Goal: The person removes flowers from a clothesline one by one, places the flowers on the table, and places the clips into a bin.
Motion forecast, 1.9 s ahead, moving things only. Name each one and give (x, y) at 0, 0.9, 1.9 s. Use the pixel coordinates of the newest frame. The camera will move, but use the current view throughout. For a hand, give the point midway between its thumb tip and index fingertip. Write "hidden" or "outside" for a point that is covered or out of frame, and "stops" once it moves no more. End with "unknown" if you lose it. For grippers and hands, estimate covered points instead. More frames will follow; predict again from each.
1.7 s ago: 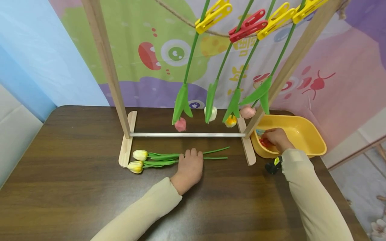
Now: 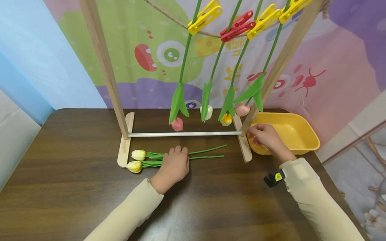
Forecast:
left hand: (186, 156) (165, 140) (160, 93)
right hand: (243, 130) (221, 131) (212, 68)

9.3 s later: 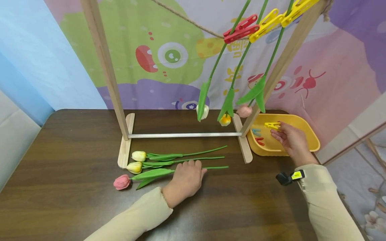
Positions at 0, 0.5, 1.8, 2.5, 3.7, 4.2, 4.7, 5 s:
yellow clothespin: (273, 125) (270, 127) (266, 128) (259, 127) stops
left hand: (199, 169) (198, 168) (194, 167) (193, 168) (193, 170) (192, 167) stops
right hand: (272, 123) (270, 125) (265, 126) (260, 125) (256, 127) (256, 127) (259, 125) (257, 123)

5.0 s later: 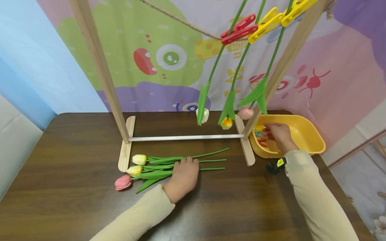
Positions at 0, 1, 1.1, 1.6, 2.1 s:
left hand: (192, 167) (183, 144) (182, 140) (179, 123) unknown
right hand: (260, 124) (241, 131) (238, 131) (235, 114) unknown

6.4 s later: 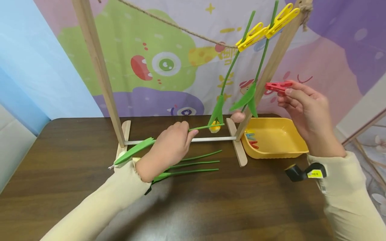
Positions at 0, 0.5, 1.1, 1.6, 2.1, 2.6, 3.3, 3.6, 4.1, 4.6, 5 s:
white tulip: (158, 140) (159, 159) (157, 174) (154, 181) (153, 183) (156, 185) (159, 184) (158, 183) stops
red clothespin: (279, 87) (278, 108) (269, 122) (268, 127) (264, 129) (260, 131) (261, 132) (263, 136) (260, 141) (260, 143) (260, 145)
left hand: (189, 135) (187, 155) (187, 171) (187, 178) (188, 181) (188, 183) (186, 183) (185, 183) stops
right hand: (278, 88) (277, 108) (267, 121) (267, 126) (263, 128) (259, 129) (259, 131) (260, 133) (260, 138) (260, 142) (259, 143)

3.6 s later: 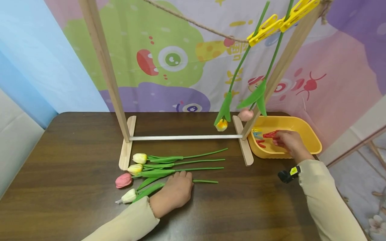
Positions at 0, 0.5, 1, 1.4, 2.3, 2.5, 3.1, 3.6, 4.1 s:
red clothespin: (271, 135) (267, 141) (268, 143) stops
left hand: (189, 181) (186, 181) (186, 180) (186, 180) (185, 178) (185, 179) (186, 173) (190, 150) unknown
right hand: (268, 132) (268, 138) (267, 141) (266, 142) (266, 138) (266, 137) (255, 129) (247, 119) unknown

